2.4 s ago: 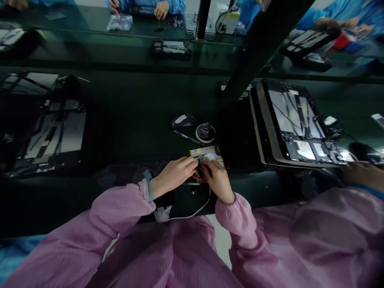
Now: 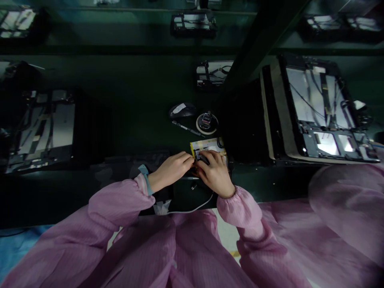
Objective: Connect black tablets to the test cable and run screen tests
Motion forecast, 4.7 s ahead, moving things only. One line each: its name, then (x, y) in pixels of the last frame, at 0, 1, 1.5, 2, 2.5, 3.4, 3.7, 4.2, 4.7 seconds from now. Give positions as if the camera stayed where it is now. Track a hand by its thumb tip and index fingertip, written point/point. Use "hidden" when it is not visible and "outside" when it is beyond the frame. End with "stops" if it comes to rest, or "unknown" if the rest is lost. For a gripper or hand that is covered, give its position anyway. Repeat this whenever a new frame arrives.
orange ribbon test cable: (194, 166) (213, 188) (200, 171) (192, 174) (188, 169) (187, 178) (185, 177) (191, 169) (191, 171)
left hand: (192, 164)/(192, 165) (194, 191)/(196, 191) (193, 194)/(195, 194) (188, 183)/(188, 183) (180, 177)/(182, 174) (183, 183)/(183, 184) (182, 183)/(183, 185) (184, 181)/(187, 183) (187, 179)/(188, 182)
right hand: (199, 168)/(195, 164) (236, 196)/(229, 190) (225, 191)/(221, 192) (198, 194)/(194, 187) (195, 169)/(193, 162) (188, 177)/(179, 168) (187, 179)/(176, 171) (196, 170)/(196, 173) (194, 176)/(191, 179)

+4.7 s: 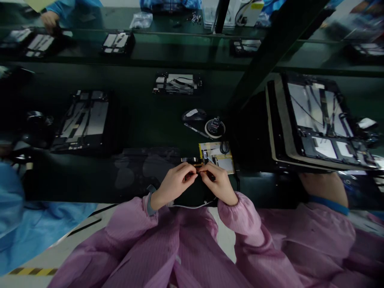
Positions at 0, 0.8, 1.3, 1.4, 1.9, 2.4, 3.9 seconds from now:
yellow-edged test board: (216, 158) (216, 158) (216, 158) (216, 158) (213, 159) (213, 159) (198, 165)
left hand: (195, 174)/(195, 176) (196, 173)/(195, 175) (196, 174)/(195, 177) (197, 175)/(195, 178) (196, 179)/(197, 167) (137, 192)/(128, 174) (97, 161)/(114, 156)
right hand: (201, 172)/(198, 174) (201, 173)/(197, 176) (200, 175)/(197, 176) (199, 175)/(196, 176) (223, 153)/(216, 150) (219, 153)/(213, 148) (159, 199)/(149, 190)

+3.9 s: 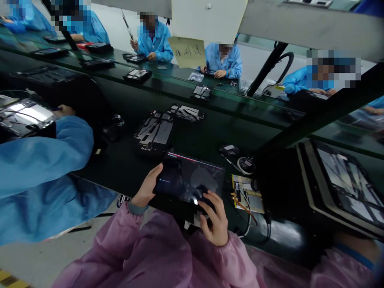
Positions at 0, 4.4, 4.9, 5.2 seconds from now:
black tablet: (190, 181) hidden (180, 186) (186, 178)
right hand: (204, 215)/(199, 203) (209, 222)/(208, 214) (208, 218)/(214, 204) (212, 221)/(216, 206)

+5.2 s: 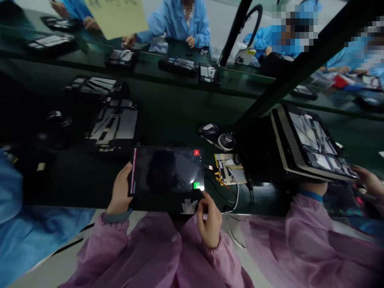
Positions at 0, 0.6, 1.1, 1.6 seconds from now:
left hand: (140, 174)/(138, 163) (132, 164)/(136, 161) stops
right hand: (200, 205)/(202, 191) (185, 204)/(180, 193) (173, 198)/(170, 186) (178, 200)/(174, 189)

